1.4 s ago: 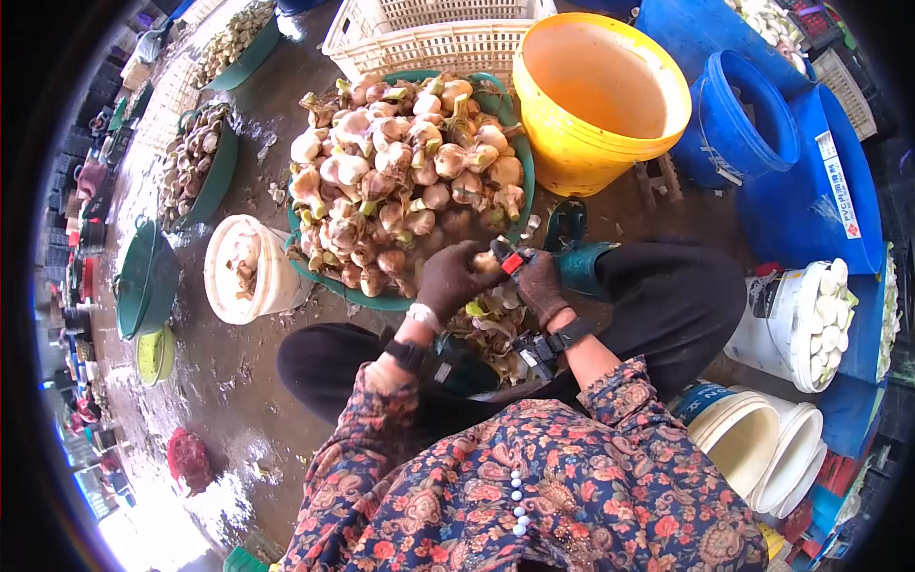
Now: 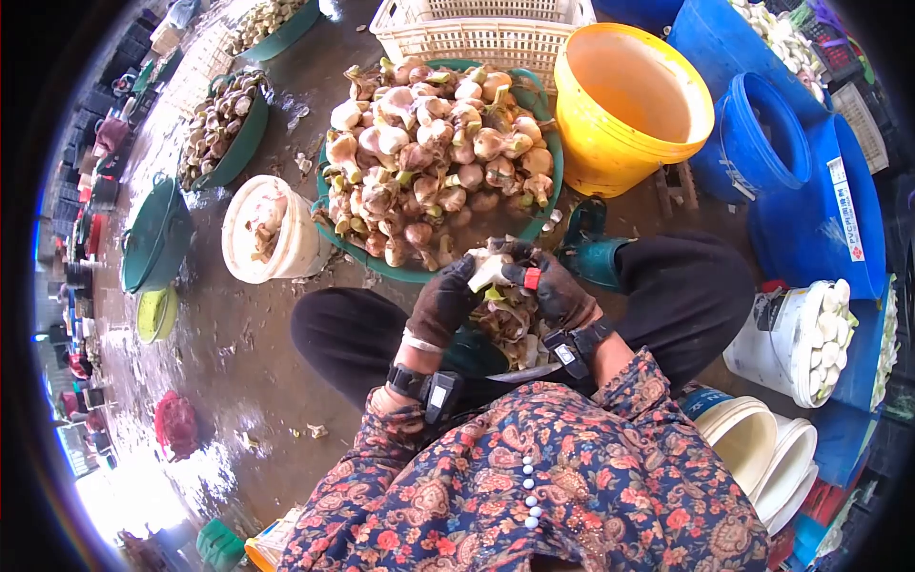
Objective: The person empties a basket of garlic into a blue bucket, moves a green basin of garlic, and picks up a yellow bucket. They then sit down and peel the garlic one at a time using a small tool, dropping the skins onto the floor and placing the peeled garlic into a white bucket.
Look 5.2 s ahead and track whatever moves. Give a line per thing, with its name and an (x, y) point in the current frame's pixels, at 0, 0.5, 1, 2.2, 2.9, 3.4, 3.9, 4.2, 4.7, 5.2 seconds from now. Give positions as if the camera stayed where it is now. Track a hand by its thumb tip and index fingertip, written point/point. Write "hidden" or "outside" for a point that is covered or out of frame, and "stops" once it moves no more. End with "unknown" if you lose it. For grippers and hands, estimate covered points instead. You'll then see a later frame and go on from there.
small knife with red band: (529, 277) (540, 257) (534, 256) (526, 262) (510, 265) (512, 259) (487, 276) (498, 273) (511, 269) (501, 275)
garlic bulb: (489, 269) (503, 270) (507, 266) (510, 277) (487, 278) (225, 233) hidden hidden hidden hidden
garlic bulb: hidden hidden hidden hidden hidden hidden (485, 258) (471, 281) (479, 265) (480, 283)
left hand: (483, 282)/(480, 260) (472, 285)/(478, 285) (499, 274)/(497, 254) (502, 287)/(493, 274) (496, 306)/(483, 276) (333, 207)/(339, 196) (461, 242)/(449, 247) (488, 292)/(472, 267) (481, 272)/(480, 266) (488, 291)/(486, 276)
right hand: (507, 265)/(492, 247) (526, 248)/(514, 256) (519, 255)/(507, 263) (517, 249)/(502, 260) (507, 251)/(488, 266) (503, 239)/(490, 265) (473, 263)/(476, 260) (483, 257)/(483, 272) (497, 252)/(481, 266) (491, 263)/(487, 270)

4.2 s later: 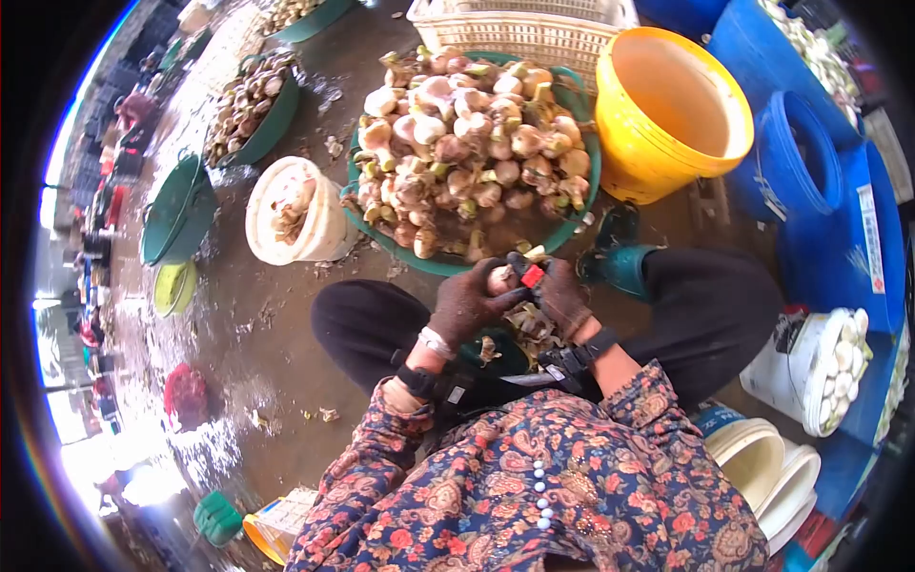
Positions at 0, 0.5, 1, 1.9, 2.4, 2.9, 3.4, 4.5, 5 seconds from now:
small knife with red band: (530, 275) (544, 272) (532, 276) (575, 252) (548, 269) (541, 276) (546, 275) (576, 247) (555, 248)
garlic bulb: (502, 280) (512, 265) (510, 283) (545, 262) (525, 275) (516, 282) (521, 288) (536, 247) (524, 253)
left hand: (519, 294)/(504, 266) (514, 274)/(512, 266) (518, 292)/(517, 277) (524, 346)/(533, 337) (542, 287)/(521, 247) (503, 280)/(527, 275) (517, 279)/(518, 268) (294, 206)/(283, 206) (277, 226)/(276, 216)
right hand: (516, 258)/(515, 272) (532, 254)/(514, 266) (522, 264)/(517, 269) (563, 233)/(563, 246) (535, 255)/(535, 271) (530, 262)/(528, 263) (530, 262)/(525, 255) (564, 231)/(555, 236) (541, 240)/(542, 246)

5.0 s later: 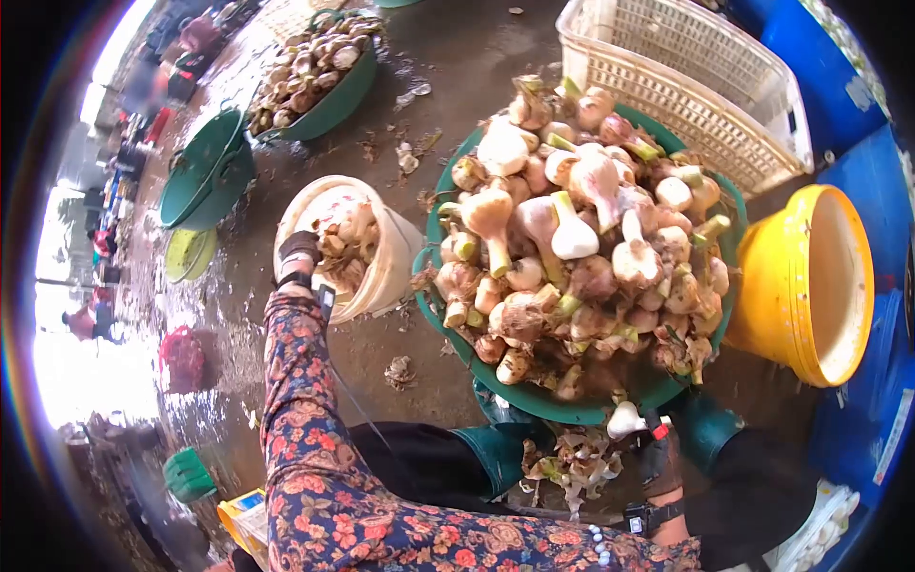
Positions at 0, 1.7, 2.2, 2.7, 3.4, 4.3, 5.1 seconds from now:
small knife with red band: (659, 429) (862, 399) (658, 503) (664, 483) (639, 488) (656, 493) (678, 469)
garlic bulb: (625, 420) (866, 227) hidden hidden hidden hidden hidden
garlic bulb: hidden hidden hidden (641, 479) (619, 493) (627, 509) (651, 471)
left hand: (316, 252)/(316, 236) (550, 106)/(476, 7) (598, 426)/(567, 397) (647, 487)/(642, 455) (627, 515)/(625, 482) (622, 523)/(639, 487) (620, 550)/(625, 542)
right hand: (650, 416)/(646, 417) (856, 411)/(862, 339) (659, 491)/(630, 495) (672, 475)/(637, 472) (639, 481)/(629, 481) (658, 489)/(622, 486) (671, 461)/(663, 453)

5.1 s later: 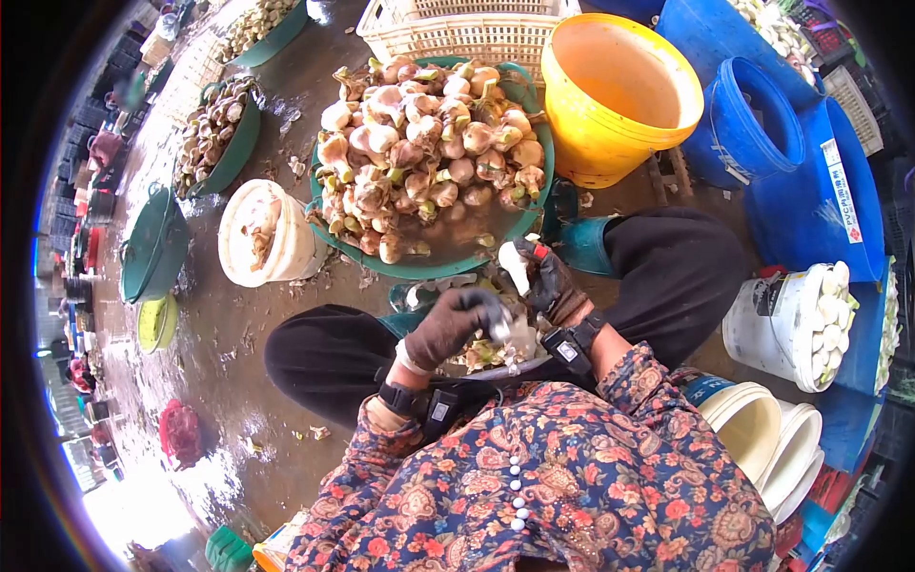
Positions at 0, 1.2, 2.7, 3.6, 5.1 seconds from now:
small knife with red band: (539, 252) (632, 196) (508, 266) (550, 233) (521, 242)
garlic bulb: (512, 262) (646, 52) hidden hidden hidden
garlic bulb: hidden (527, 174) (481, 277) (520, 242) hidden
garlic bulb: hidden hidden (486, 217) (486, 217) (479, 247)
left hand: (500, 321)/(499, 311) (531, 199)/(530, 176) (479, 277)/(477, 268) (435, 317)/(445, 321) (495, 261)/(488, 238)
right hand: (523, 243)/(513, 242) (634, 174)/(595, 177) (489, 252)/(480, 265) (544, 219)/(525, 227) (508, 223)/(498, 240)

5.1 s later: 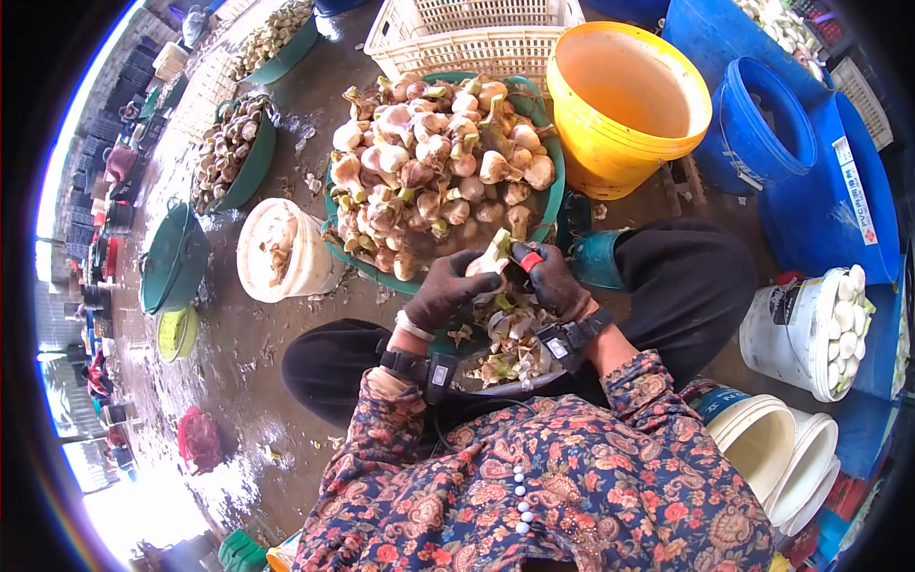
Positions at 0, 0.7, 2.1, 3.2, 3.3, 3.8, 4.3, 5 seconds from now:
small knife with red band: (529, 260) (518, 260) (635, 200) (520, 265) (532, 259) (517, 265) (508, 294) (541, 242)
garlic bulb: (488, 266) (511, 280) (611, 62) hidden hidden hidden hidden hidden
garlic bulb: (519, 217) (519, 217) (519, 217) (489, 269) (484, 265) (502, 280) (479, 266) (520, 260)
left hand: (501, 281)/(497, 257) (494, 285)/(494, 269) (531, 243)/(502, 240) (496, 291)/(485, 249) (492, 283)/(486, 250) (500, 290)/(493, 263) (471, 271)/(472, 252) (498, 293)/(491, 266)
right hand: (515, 242)/(506, 259) (506, 246)/(495, 272) (624, 172)/(583, 173) (509, 250)/(509, 265) (516, 246)/(505, 260) (504, 251)/(502, 270) (498, 281)/(485, 254) (532, 227)/(525, 236)

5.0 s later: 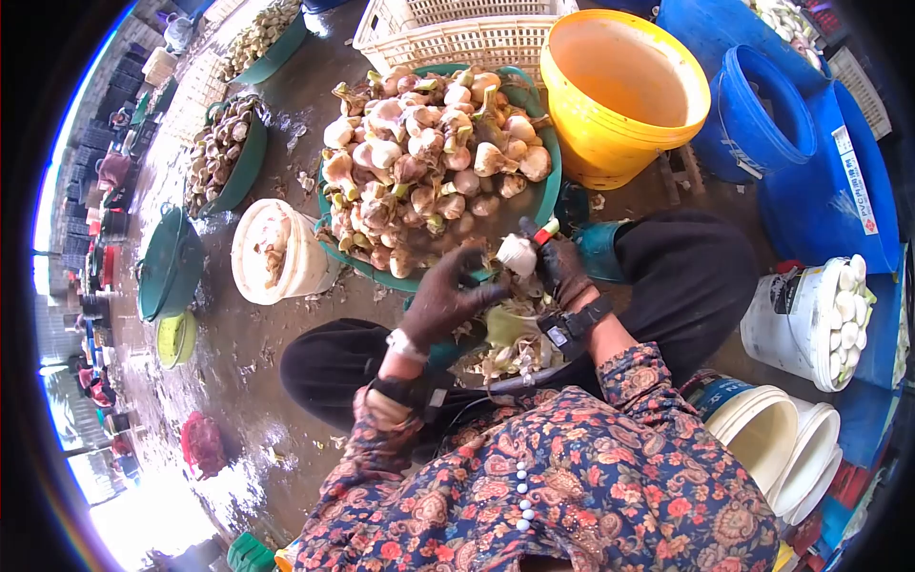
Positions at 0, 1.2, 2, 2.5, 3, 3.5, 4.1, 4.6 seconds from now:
small knife with red band: (539, 236) (557, 219) (526, 250) (502, 271) (525, 249) (507, 289) (492, 300) (508, 260)
garlic bulb: hidden hidden (488, 247) (487, 274) (499, 257) (494, 270) (476, 280) (481, 283)
left hand: (497, 290)/(488, 262) (490, 296)/(500, 276) (509, 264)/(500, 231) (502, 295)/(486, 252) (504, 274)/(479, 228) (482, 277)/(482, 275) (456, 273)/(461, 272) (472, 311)/(471, 304)
right hand: (529, 220)/(522, 230) (544, 202)/(535, 221) (512, 243)/(500, 260) (494, 268)/(504, 269) (518, 232)/(491, 253) (492, 285)/(491, 250) (486, 297)/(465, 268) (494, 257)/(489, 250)

